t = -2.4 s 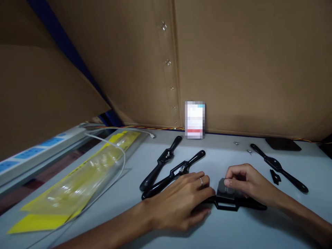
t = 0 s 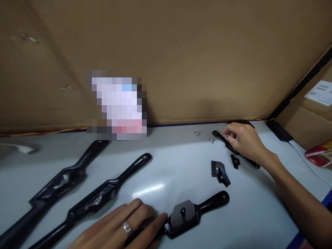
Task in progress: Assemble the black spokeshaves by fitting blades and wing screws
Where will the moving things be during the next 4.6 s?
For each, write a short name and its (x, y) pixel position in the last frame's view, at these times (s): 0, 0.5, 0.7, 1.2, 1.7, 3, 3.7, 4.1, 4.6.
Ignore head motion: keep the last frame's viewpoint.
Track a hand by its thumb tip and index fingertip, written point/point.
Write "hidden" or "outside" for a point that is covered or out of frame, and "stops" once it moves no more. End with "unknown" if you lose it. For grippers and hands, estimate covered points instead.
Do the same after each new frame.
black blade cap: (236, 161) (234, 165) (231, 166) (197, 177) (176, 225) stops
silver wing screw: (212, 140) (212, 140) (212, 140) (212, 140) (212, 140) (191, 200) (181, 209) (185, 209) (184, 207)
right hand: (229, 137)/(224, 139) (230, 165)/(234, 162) (228, 167)/(230, 160) (202, 172)/(199, 172) (195, 178)/(186, 185) (189, 194)/(188, 201) (179, 204)/(179, 213) (183, 203)/(181, 215) (184, 202)/(183, 213)

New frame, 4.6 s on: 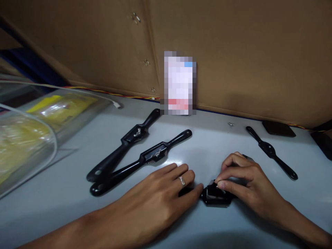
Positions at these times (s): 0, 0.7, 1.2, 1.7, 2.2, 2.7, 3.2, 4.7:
silver wing screw: (218, 185) (216, 193) (217, 192) (216, 191) (216, 188) (216, 189) (216, 190) (215, 187)
left hand: (193, 191)/(204, 189) (192, 191)/(203, 190) (192, 191)/(204, 190) (190, 191)/(203, 189) (190, 192)/(203, 191) (186, 194)/(202, 195) (184, 194)/(202, 195) (177, 193)/(207, 187)
right hand: (216, 181)/(215, 189) (215, 184)/(217, 196) (215, 181)/(216, 195) (218, 183)/(218, 197) (217, 179)/(220, 192) (221, 183)/(223, 202) (216, 185)/(214, 195) (223, 180)/(218, 187)

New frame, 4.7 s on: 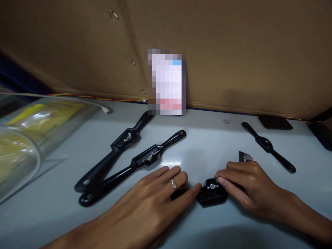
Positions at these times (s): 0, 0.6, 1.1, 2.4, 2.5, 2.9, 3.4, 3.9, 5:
black spokeshave with squared body: (212, 197) (213, 201) (214, 200) (213, 201) (213, 201) (213, 200) (214, 204) stops
left hand: (171, 196)/(203, 187) (174, 195)/(203, 188) (173, 198)/(203, 189) (180, 195)/(204, 189) (180, 195)/(204, 189) (177, 196)/(203, 190) (177, 199)/(202, 192) stops
right hand: (219, 179)/(216, 186) (218, 183)/(210, 194) (224, 178)/(223, 191) (223, 183)/(234, 200) (223, 183)/(234, 200) (216, 182)/(210, 193) (212, 185)/(210, 199) (221, 175)/(237, 194) (221, 181)/(232, 202)

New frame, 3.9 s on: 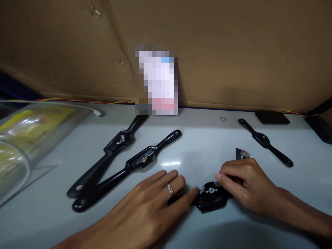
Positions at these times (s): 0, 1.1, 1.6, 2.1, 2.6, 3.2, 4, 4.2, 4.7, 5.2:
left hand: (174, 199)/(200, 191) (174, 201)/(201, 191) (174, 199)/(201, 191) (175, 198)/(200, 190) (174, 199)/(199, 191) (177, 198)/(200, 190) (174, 200)/(200, 191) (175, 200)/(199, 191) (181, 200)/(201, 189) (172, 200)/(200, 190)
right hand: (217, 173)/(234, 192) (216, 179)/(228, 199) (214, 191)/(212, 201) (212, 197)/(217, 209) (212, 200)/(211, 201) (214, 192)/(215, 196) (213, 192)/(211, 191) (214, 189)/(214, 199) (216, 188)/(219, 194) (220, 175)/(226, 188)

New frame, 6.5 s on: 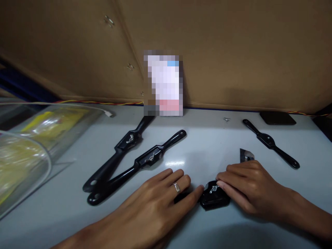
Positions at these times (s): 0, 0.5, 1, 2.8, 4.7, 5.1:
black spokeshave with squared body: (214, 199) (215, 199) (214, 199) (169, 156) (178, 152) (178, 152)
black spokeshave with rounded body: (267, 140) (267, 140) (267, 140) (267, 140) hidden (230, 196)
gray slotted blade: (246, 155) (246, 155) (246, 155) (246, 155) (240, 146) (230, 161)
left hand: (180, 197)/(205, 188) (181, 198)/(205, 188) (179, 197)/(205, 189) (183, 180)/(198, 163) unknown
right hand: (220, 182)/(218, 186) (220, 182)/(223, 191) (220, 181)/(221, 189) (261, 141)/(263, 140) (241, 152)/(247, 147) (230, 161)/(237, 170)

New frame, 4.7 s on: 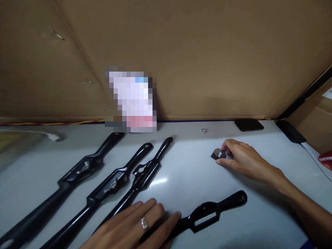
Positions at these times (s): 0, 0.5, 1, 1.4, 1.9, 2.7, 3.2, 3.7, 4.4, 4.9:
black spokeshave with rounded body: hidden (201, 216) (201, 215) (201, 215) (200, 218) (201, 220) (201, 220) (202, 220) (201, 221) (200, 224)
gray slotted blade: (218, 155) (206, 174) (202, 187) (210, 185) (205, 200) (203, 212) stops
black blade cap: (229, 148) (229, 148) (229, 148) (229, 148) (229, 148) (229, 148) (229, 148) (231, 146) (213, 184) (203, 214)
right hand: (220, 161)/(225, 155) (206, 173)/(214, 181) (196, 183)/(207, 193) (202, 187)/(200, 174) (208, 202)/(194, 197) (208, 204)/(207, 211) (206, 180)/(205, 187) (229, 144)/(234, 143) (213, 189)/(201, 185) (203, 212)/(202, 219)

